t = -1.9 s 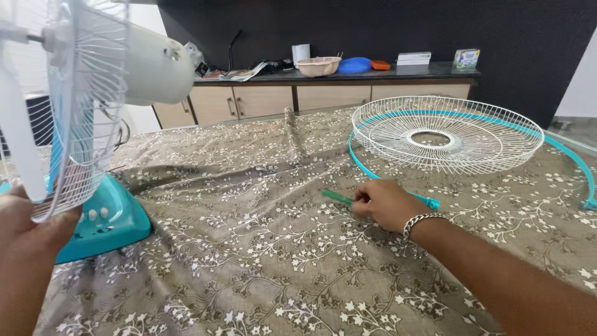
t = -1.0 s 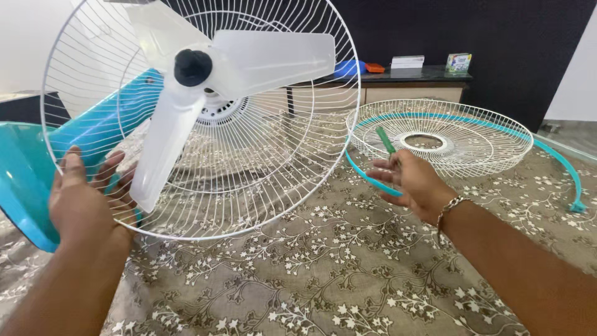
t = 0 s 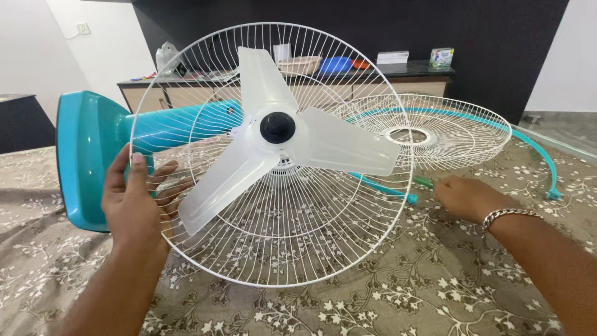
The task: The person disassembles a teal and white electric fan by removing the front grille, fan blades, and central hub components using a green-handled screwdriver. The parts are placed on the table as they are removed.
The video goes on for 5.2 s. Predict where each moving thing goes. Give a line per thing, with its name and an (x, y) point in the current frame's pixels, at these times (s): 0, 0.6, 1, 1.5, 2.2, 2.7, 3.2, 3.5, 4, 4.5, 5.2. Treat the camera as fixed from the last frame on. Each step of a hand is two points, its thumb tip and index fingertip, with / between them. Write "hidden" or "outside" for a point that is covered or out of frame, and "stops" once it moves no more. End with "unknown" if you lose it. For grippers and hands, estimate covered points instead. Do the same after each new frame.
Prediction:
green-handled screwdriver: (429, 184) (443, 191) stops
left hand: (137, 159)/(132, 148) (146, 142)/(115, 129) (279, 138)/(250, 123) (287, 129)/(253, 135) (293, 121)/(251, 141) (294, 118)/(257, 132) (283, 136)/(266, 116) (296, 146)/(288, 131) (303, 120)/(287, 97) (289, 129)/(284, 98) (284, 132)/(271, 86)
right hand: (436, 185)/(442, 187) (383, 114)/(400, 112) (316, 181)/(340, 96) (326, 190)/(330, 113) (279, 207)/(301, 212) (289, 209)/(285, 218) (362, 120)/(389, 113) (331, 172)/(381, 200) (334, 152)/(368, 167) (263, 275)/(261, 239) (348, 143)/(371, 113)

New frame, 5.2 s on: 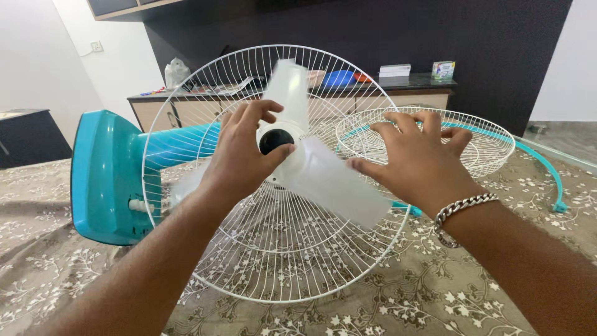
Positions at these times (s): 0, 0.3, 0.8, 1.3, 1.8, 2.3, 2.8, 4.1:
teal fan with white rear grille: (211, 145) (211, 145) (211, 145) (204, 146) (209, 145) (232, 142) (223, 142) (214, 146)
translucent white three-blade propeller: (282, 151) (282, 150) (282, 148) (266, 150) (273, 149) (290, 147) (290, 147) (285, 145)
black blade cap: (276, 143) (278, 145) (277, 141) (259, 144) (266, 143) (290, 141) (290, 141) (284, 139)
left hand: (289, 148)/(278, 106) (292, 159)/(293, 110) (300, 155)/(270, 103) (256, 160)/(243, 99) (296, 161)/(275, 112) (234, 133)/(196, 107) (155, 161)/(81, 135) (308, 156)/(293, 103)
right hand: (351, 159)/(373, 130) (322, 167)/(348, 159) (302, 218)/(337, 222) (308, 212)/(335, 216) (322, 223)/(341, 215) (332, 218)/(358, 204) (331, 222)/(359, 200) (297, 183)/(321, 167)

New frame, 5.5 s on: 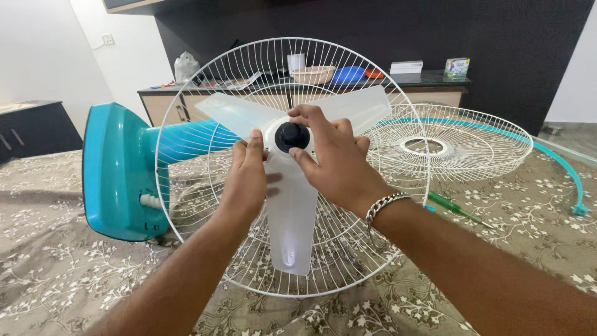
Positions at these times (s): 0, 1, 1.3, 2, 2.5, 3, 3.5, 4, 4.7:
translucent white three-blade propeller: (292, 144) (293, 144) (292, 141) (295, 139) (295, 142) (294, 142) (293, 142) (290, 138) (282, 128)
black blade cap: (292, 136) (293, 137) (292, 135) (329, 92) (477, 142) (454, 220) stops
left hand: (253, 134)/(264, 146) (252, 134)/(264, 147) (255, 134)/(267, 147) (279, 140)/(279, 131) (289, 135)/(280, 128) (289, 132)/(287, 130) (288, 134)/(282, 133) (283, 131)/(282, 121) (186, 138)/(174, 135)
right hand: (291, 159)/(294, 120) (299, 148)/(303, 107) (289, 153)/(296, 127) (323, 104)/(331, 76) (467, 149)/(480, 154) (450, 223)/(461, 217) (367, 179)/(383, 185) (278, 247)/(293, 234) (304, 231)/(291, 228)

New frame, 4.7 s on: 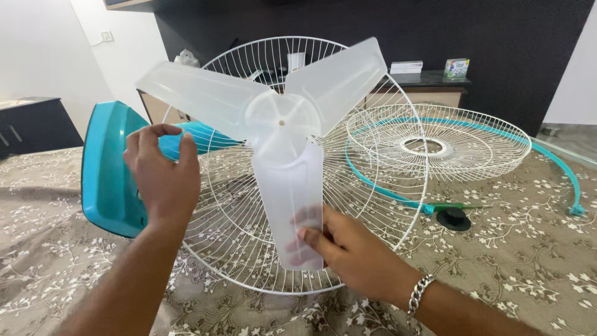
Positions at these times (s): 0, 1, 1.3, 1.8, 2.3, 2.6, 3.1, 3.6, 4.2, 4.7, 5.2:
teal fan with white rear grille: (224, 142) (224, 142) (224, 142) (233, 141) (230, 149) (224, 162) (226, 183) (228, 184) (236, 183) (229, 183) (230, 182)
translucent white three-blade propeller: (283, 126) (463, 118) (446, 145) (454, 151) stops
white grille lock nut: hidden (290, 152) (290, 152) (290, 152) (277, 153) (269, 153) (270, 154) (272, 154) (271, 152) (270, 150) (274, 147)
left hand: (188, 136)/(176, 133) (147, 168)/(189, 176) (166, 199)/(193, 217) (161, 234)/(151, 259) (136, 219)/(111, 216) (87, 184)/(61, 195) (56, 154)/(25, 153) (175, 145)/(159, 127) (212, 158)/(182, 131) (147, 179)/(154, 169) (180, 160)/(139, 119)
right hand: (304, 229)/(291, 227) (461, 128)/(465, 143) (438, 159)/(467, 147) (425, 160)/(426, 180) (388, 186)/(375, 189) (395, 165)/(369, 168) (393, 120)/(369, 132) (385, 108)/(378, 128) (382, 144)/(394, 149) (390, 182)/(370, 177) (399, 187)/(386, 176)

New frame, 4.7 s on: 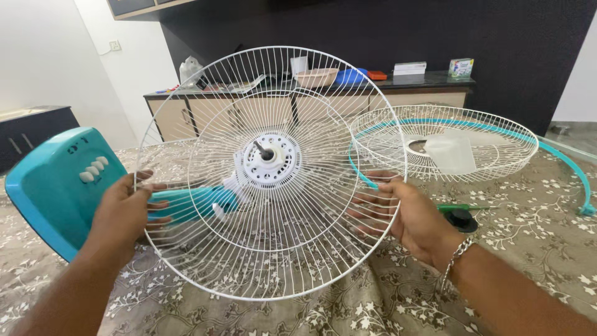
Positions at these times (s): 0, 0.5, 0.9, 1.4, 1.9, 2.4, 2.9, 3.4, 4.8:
white grille lock nut: (267, 155) (270, 152) (271, 155) (276, 159) (279, 164) (273, 169) (272, 162) stops
left hand: (147, 186)/(154, 177) (178, 168)/(139, 128) (291, 170)/(278, 138) (293, 174)/(280, 140) (293, 174)/(276, 140) (284, 184)/(279, 143) (289, 179)/(272, 138) (285, 170)/(266, 147) (280, 183)/(267, 155)
right hand: (386, 184)/(367, 179) (395, 189)/(382, 178) (393, 183)/(392, 180) (318, 154)/(324, 134) (279, 158)/(279, 153) (270, 160)/(272, 154) (277, 151)/(269, 144) (269, 152)/(265, 142) (268, 151)/(264, 142)

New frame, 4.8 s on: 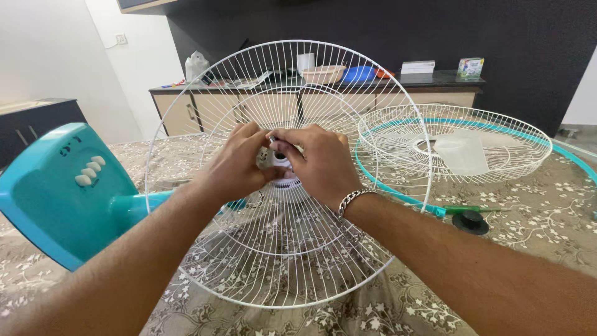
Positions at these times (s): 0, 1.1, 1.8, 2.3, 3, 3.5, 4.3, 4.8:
left hand: (288, 179)/(276, 150) (286, 153)/(280, 125) (282, 160)/(272, 121) (290, 166)/(277, 127) (289, 155)/(276, 120) (288, 174)/(264, 142) (299, 177)/(288, 133) (287, 157)/(274, 123)
right hand: (279, 146)/(274, 137) (284, 149)/(278, 141) (281, 150)/(275, 142) (283, 151)/(279, 147) stops

